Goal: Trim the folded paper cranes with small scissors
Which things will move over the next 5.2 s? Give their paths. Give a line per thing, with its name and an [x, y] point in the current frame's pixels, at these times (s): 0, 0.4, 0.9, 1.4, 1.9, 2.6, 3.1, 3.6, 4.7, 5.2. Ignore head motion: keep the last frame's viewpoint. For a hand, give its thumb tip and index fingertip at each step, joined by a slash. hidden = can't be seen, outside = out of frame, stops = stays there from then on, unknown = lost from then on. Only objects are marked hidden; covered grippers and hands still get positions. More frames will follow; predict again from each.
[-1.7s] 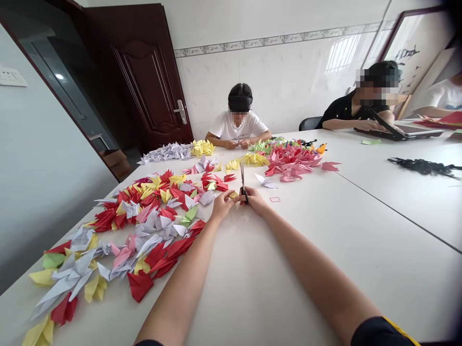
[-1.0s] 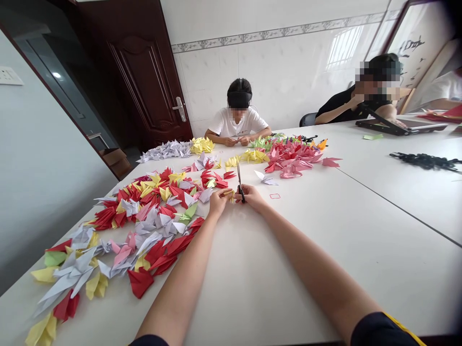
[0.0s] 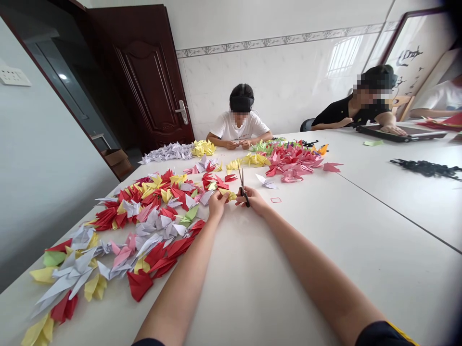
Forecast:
black-handled scissors: [244, 189] [242, 188] [240, 190] [239, 190] [239, 191] [236, 192] [233, 198] [231, 199] stops
yellow paper crane: [229, 195] [229, 194] [231, 192] [221, 190] [222, 192] [220, 191] [216, 190] [214, 188] stops
left hand: [229, 191]/[228, 194] [228, 191]/[218, 184] [235, 195]/[233, 191] [226, 193]/[223, 191] [226, 191]/[223, 191] [223, 190]/[221, 193] [220, 192]/[217, 190] [216, 190]/[214, 188] [213, 192]/[212, 190] [212, 193]/[212, 190]
right hand: [236, 199]/[239, 195] [236, 200]/[241, 197] [233, 200]/[239, 198] [235, 194]/[238, 195] [237, 195]/[238, 196] [238, 199]/[236, 201] [232, 203]/[234, 207] [229, 205]/[238, 208] stops

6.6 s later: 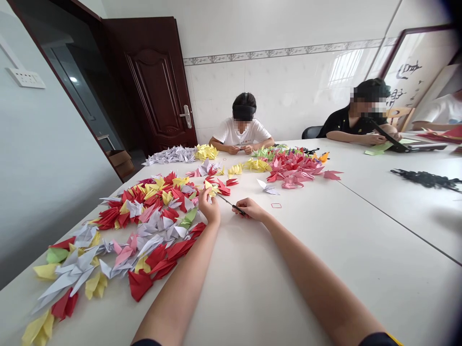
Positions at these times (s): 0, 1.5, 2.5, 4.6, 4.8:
black-handled scissors: [232, 205] [232, 205] [243, 188] [235, 197] [237, 195]
yellow paper crane: [212, 188] [203, 194] [233, 164] hidden hidden
left hand: [211, 199]/[212, 188] [200, 193]/[202, 193] [202, 191]/[204, 192] unknown
right hand: [232, 210]/[237, 215] [231, 211]/[237, 213] [243, 196]/[244, 196] [236, 203]/[243, 206] [237, 200]/[244, 204]

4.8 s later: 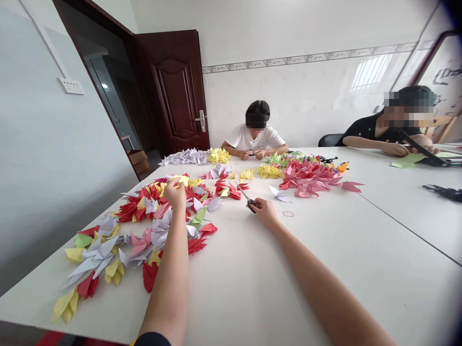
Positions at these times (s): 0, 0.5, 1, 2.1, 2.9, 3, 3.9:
black-handled scissors: [248, 199] [259, 194] [257, 193] [258, 194] [248, 206] stops
yellow paper crane: [180, 181] [248, 205] [249, 205] [247, 209] [232, 198] [229, 198] [227, 193]
left hand: [183, 183]/[184, 181] [246, 205]/[246, 201] [243, 212]/[247, 211] [246, 214]/[248, 205] [231, 201]/[230, 193] [227, 200]/[228, 191] [223, 201]/[229, 190]
right hand: [248, 204]/[255, 209] [255, 196]/[258, 204] [252, 199]/[256, 204] [252, 201]/[256, 203] [251, 211]/[250, 214] [250, 210]/[251, 214] [247, 211]/[250, 216]

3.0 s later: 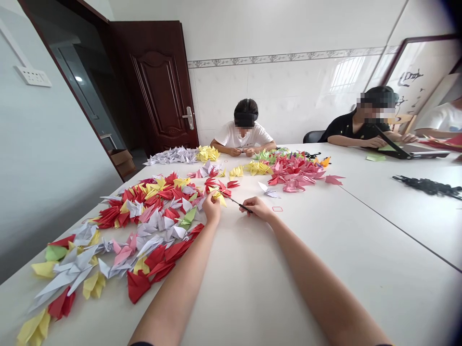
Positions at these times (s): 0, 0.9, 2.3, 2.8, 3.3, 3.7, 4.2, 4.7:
right hand: [240, 209]/[241, 212] [237, 210]/[240, 214] [236, 209]/[240, 216] [234, 209]/[239, 219] [233, 209]/[239, 217] [233, 210]/[240, 216] stops

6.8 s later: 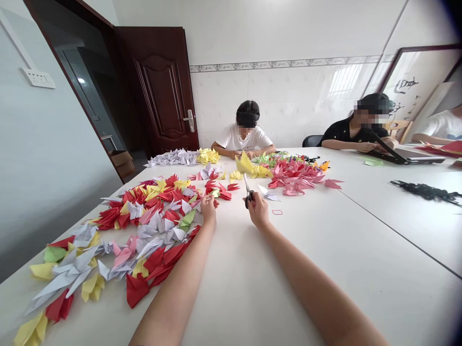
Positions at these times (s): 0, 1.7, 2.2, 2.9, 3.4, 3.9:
yellow paper crane: hidden hidden hidden [224, 182] [239, 208] [240, 209]
left hand: [214, 195]/[213, 196] [163, 174]/[161, 182] [161, 197]/[156, 196] [223, 190]/[221, 184] [233, 214]/[235, 212] [235, 204]/[235, 206]
right hand: [247, 198]/[248, 199] [246, 199]/[250, 203] [244, 199]/[249, 205] [243, 198]/[247, 204] [240, 205]/[243, 203] [242, 208]/[246, 203]

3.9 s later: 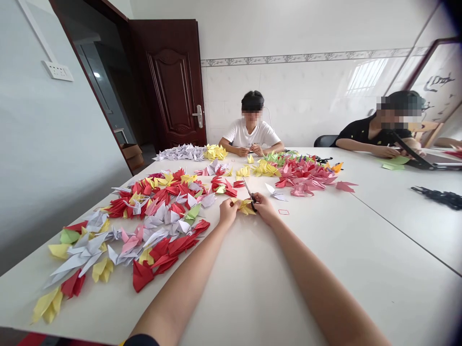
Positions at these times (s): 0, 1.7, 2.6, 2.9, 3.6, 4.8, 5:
black-handled scissors: [250, 194] [256, 192] [248, 201] [244, 207] [243, 207] stops
yellow paper crane: [245, 207] [244, 200] [226, 195] [223, 195] [225, 195] [221, 195] [220, 193]
left hand: [240, 201]/[241, 203] [249, 205]/[242, 192] [227, 200]/[222, 189] [226, 200]/[220, 187] [225, 202]/[223, 186] [218, 199]/[219, 191] [217, 199]/[219, 188]
right hand: [247, 205]/[252, 200] [247, 202]/[254, 199] [248, 205]/[252, 217] [246, 208]/[250, 219] [245, 206]/[248, 219] [240, 209]/[246, 218] [240, 211]/[247, 219]

